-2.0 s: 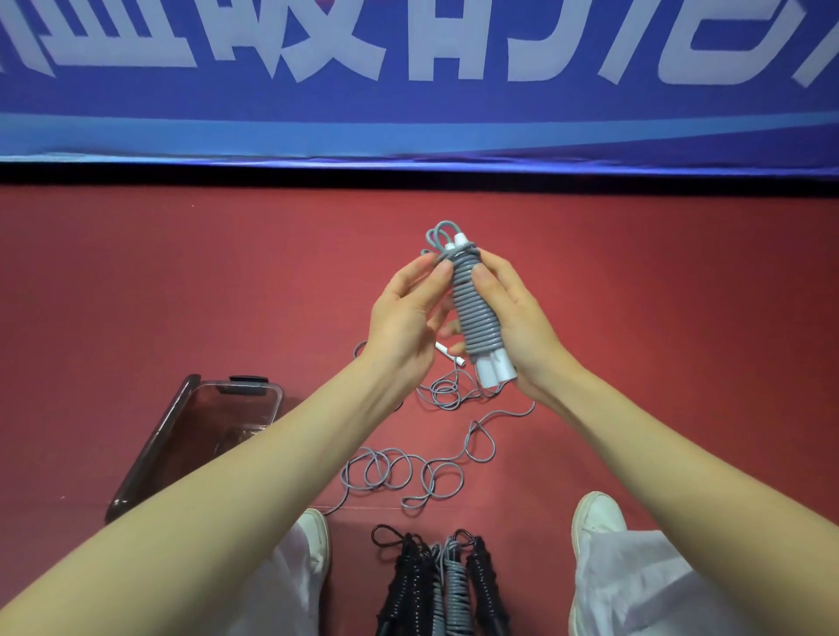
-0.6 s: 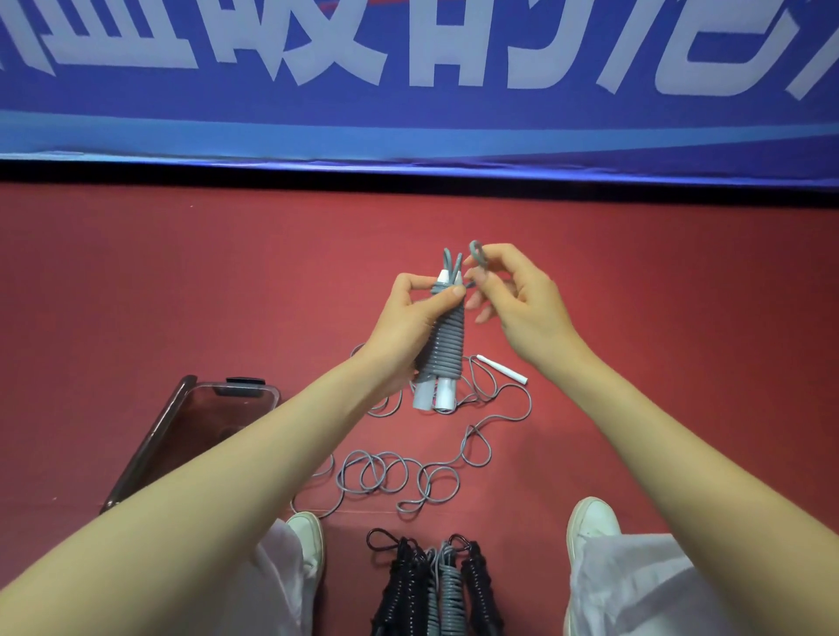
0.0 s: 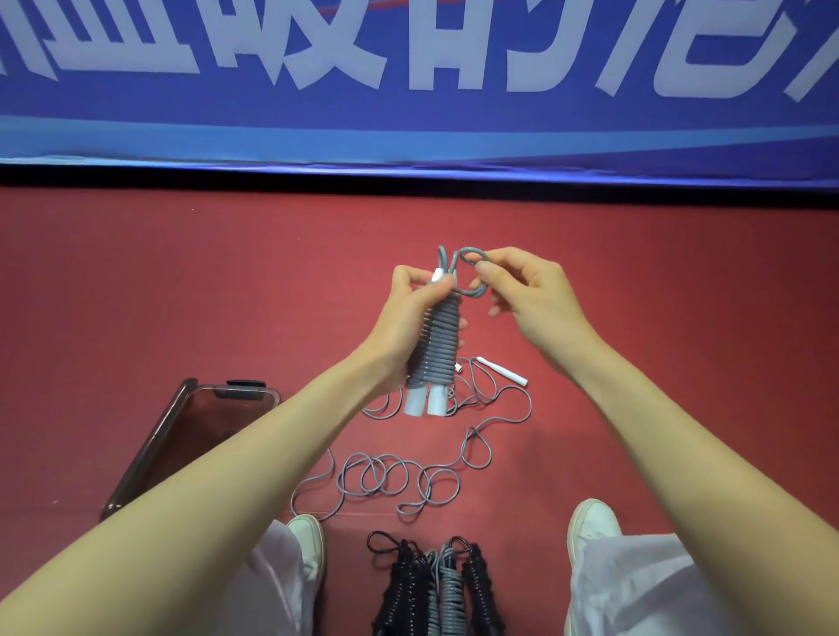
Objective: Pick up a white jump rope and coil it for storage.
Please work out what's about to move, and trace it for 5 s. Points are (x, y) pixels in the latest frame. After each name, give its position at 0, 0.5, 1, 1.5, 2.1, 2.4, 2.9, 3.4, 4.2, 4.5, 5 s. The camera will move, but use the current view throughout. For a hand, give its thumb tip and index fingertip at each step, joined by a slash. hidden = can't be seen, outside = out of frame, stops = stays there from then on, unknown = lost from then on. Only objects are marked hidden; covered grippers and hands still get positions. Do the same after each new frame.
gray jump rope with white handles: (437, 337) (439, 337) (428, 344) (434, 367) (438, 365) (447, 371) (441, 350) (466, 346) (459, 523) (444, 599) (442, 602)
left hand: (451, 278)/(435, 285) (456, 276)/(451, 286) (458, 289)/(453, 293) (474, 321)/(461, 321) (479, 312)/(471, 305) (491, 327)/(495, 327) (471, 299)/(468, 292) (462, 315)/(466, 301) (444, 524)/(451, 510) (419, 606)/(430, 588) (404, 615)/(403, 582)
right hand: (479, 266)/(466, 260) (477, 278)/(481, 277) (472, 299)/(470, 265) (461, 285)/(459, 285) (495, 268)/(490, 275) (534, 265)/(532, 267) (518, 264)/(515, 265) (451, 350)/(466, 322) (455, 526)/(464, 505) (440, 602)/(453, 580) (436, 601)/(454, 583)

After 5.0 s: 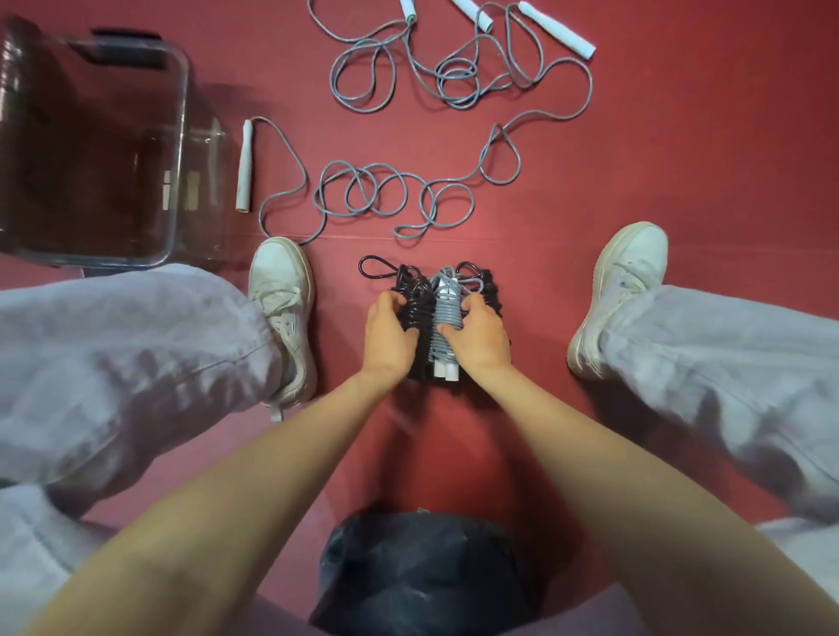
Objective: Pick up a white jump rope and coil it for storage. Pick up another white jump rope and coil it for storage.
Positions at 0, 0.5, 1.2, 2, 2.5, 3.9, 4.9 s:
gray jump rope with white handles: (402, 193) (402, 193) (392, 169) (440, 150) (464, 174) (465, 142) (490, 138)
left hand: (406, 336)/(404, 307) (378, 201)/(372, 175) (310, 171)/(291, 179) (340, 162)/(325, 160) (452, 206)/(436, 179) (458, 160)/(462, 144) (485, 132)/(490, 125)
right hand: (441, 324)/(462, 308) (456, 193)/(472, 163) (321, 205)/(325, 166) (469, 161)/(478, 135) (529, 164)/(514, 143) (472, 188)/(470, 190) (573, 116)/(566, 104)

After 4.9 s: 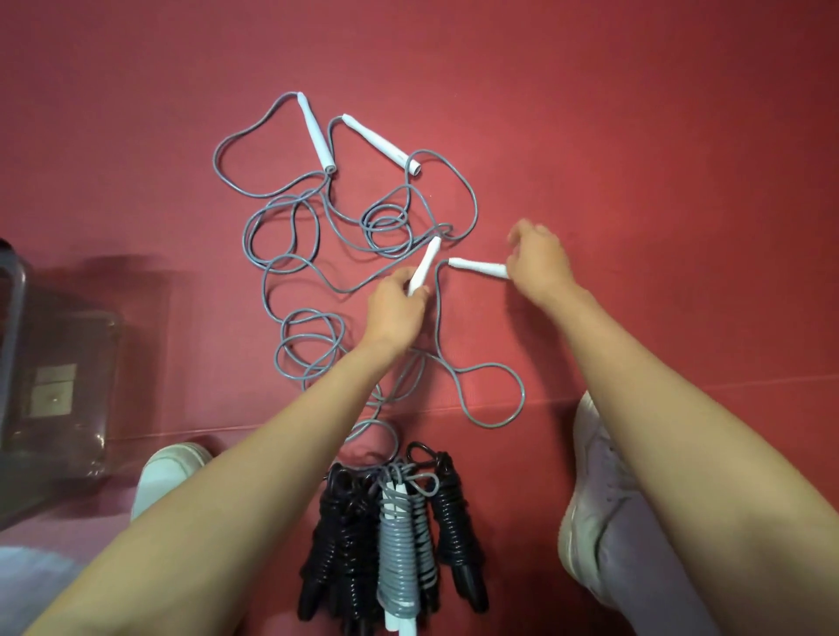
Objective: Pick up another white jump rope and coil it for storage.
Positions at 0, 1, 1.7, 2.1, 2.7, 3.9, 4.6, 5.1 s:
gray jump rope with white handles: (426, 302) (383, 130) hidden hidden hidden hidden hidden hidden
left hand: (422, 290)/(427, 277) (297, 101)/(323, 77) unknown
right hand: (520, 259)/(510, 243) outside/(518, 26) unknown

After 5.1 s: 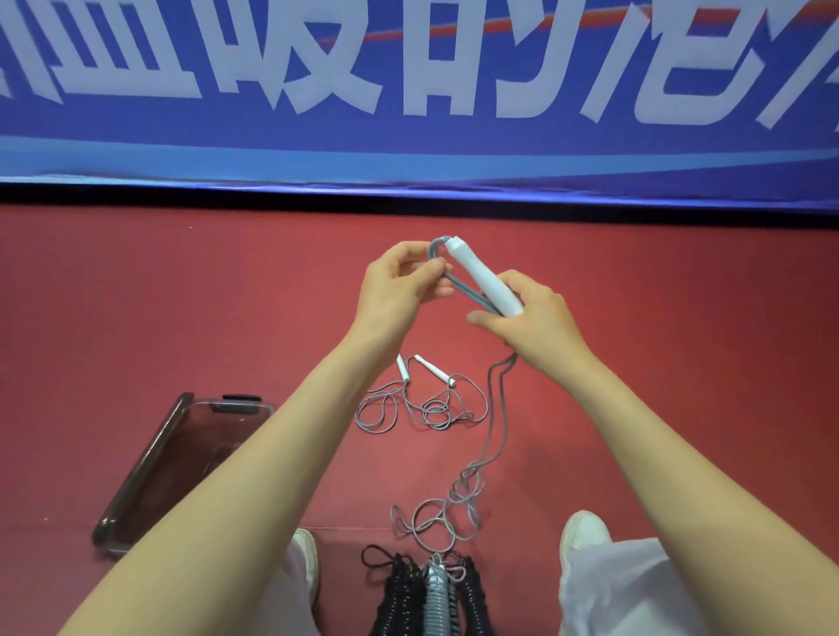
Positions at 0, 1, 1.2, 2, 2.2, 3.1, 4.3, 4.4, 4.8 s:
gray jump rope with white handles: (484, 285) (482, 301) (470, 314) (455, 318) (450, 317) (445, 304) (413, 393) (415, 402) (472, 312)
left hand: (439, 265)/(441, 255) (465, 286)/(451, 281) (467, 290)/(479, 287) (450, 276)/(462, 273) (448, 274)/(460, 271) (442, 265)/(451, 261) (432, 357)/(424, 382) (427, 376)/(421, 389) (472, 320)/(466, 340)
right hand: (465, 316)/(485, 303) (453, 329)/(465, 326) (441, 344)/(444, 345) (444, 325)/(419, 325) (436, 327)/(418, 326) (436, 337)/(441, 333) (446, 436)/(451, 412) (457, 444)/(465, 414) (496, 346)/(504, 301)

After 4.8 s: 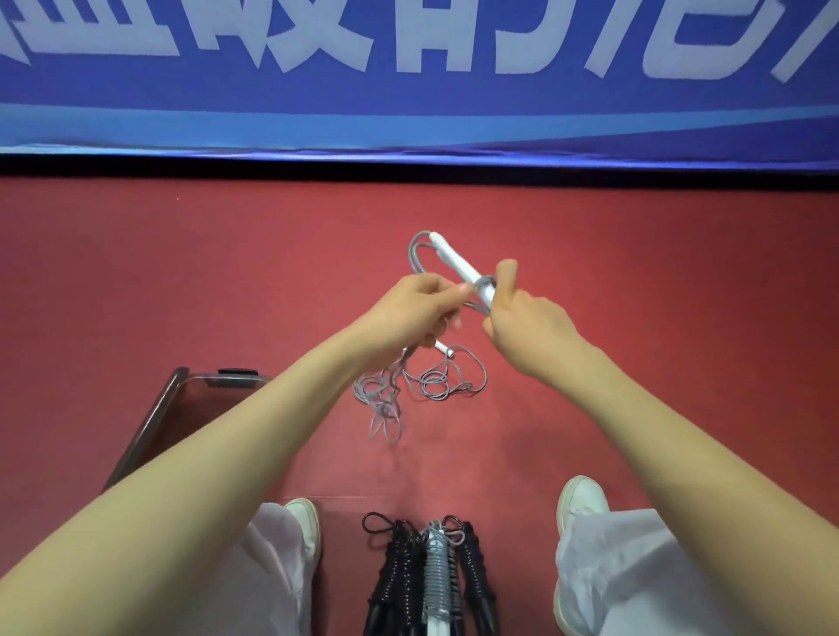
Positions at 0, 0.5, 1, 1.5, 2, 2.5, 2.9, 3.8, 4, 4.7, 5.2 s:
gray jump rope with white handles: (471, 277) (485, 222) (474, 218) (465, 219) (421, 351) (483, 254) (481, 219) (481, 235) (488, 230) (478, 337) (503, 227)
left hand: (470, 284)/(464, 305) (477, 257)/(452, 258) (468, 250)/(487, 246) (464, 252)/(457, 259) (417, 342)/(422, 344) (478, 286)/(484, 300) (465, 240)/(475, 282) (483, 282)/(492, 271) (480, 283)/(499, 265) (479, 318)/(461, 329) (477, 271)/(484, 285)
right hand: (496, 312)/(504, 264) (473, 272)/(474, 244) (467, 262)/(470, 248) (475, 234)/(463, 233) (444, 384)/(425, 345) (493, 285)/(511, 247) (474, 263)/(484, 212) (477, 234)/(481, 195) (502, 227)/(495, 182) (484, 347)/(483, 272) (498, 262)/(528, 192)

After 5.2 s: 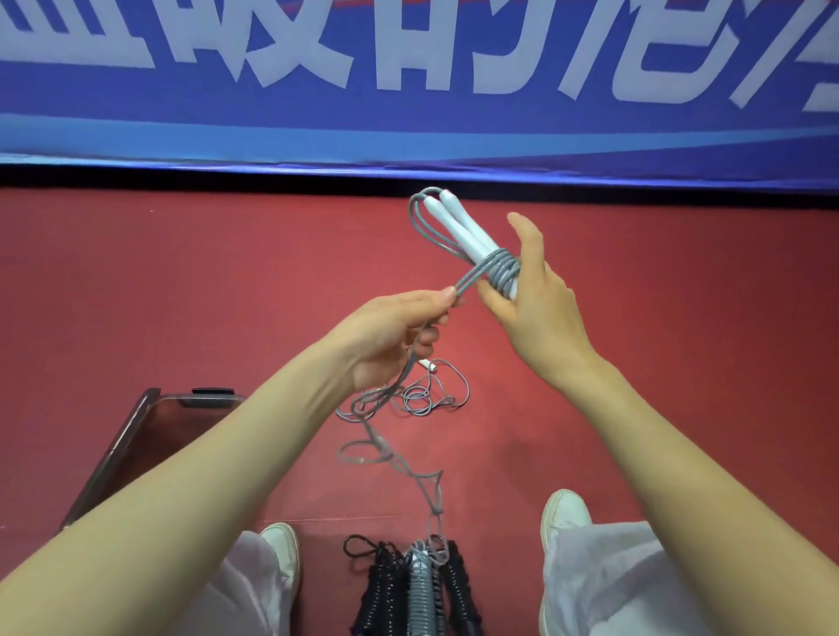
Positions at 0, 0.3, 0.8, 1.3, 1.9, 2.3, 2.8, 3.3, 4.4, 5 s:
gray jump rope with white handles: (481, 250) (459, 265) (473, 256) (469, 328) (473, 253) (487, 236) (483, 239) (494, 245) (434, 383) (472, 273)
left hand: (456, 293)/(463, 308) (459, 307)/(454, 313) (423, 306)/(427, 321) (461, 320)/(447, 328) (448, 308)/(435, 319) (441, 267)/(454, 298) (440, 275)/(459, 290) (468, 312)/(449, 343) (431, 345)/(432, 337) (466, 309)/(471, 324)
right hand: (477, 284)/(505, 216) (439, 313)/(464, 251) (492, 244)/(467, 291) (466, 337)/(474, 304) (463, 281)/(481, 234) (469, 262)/(496, 225) (470, 267)/(487, 234) (504, 235)/(496, 254) (432, 392)/(443, 390) (459, 295)/(483, 247)

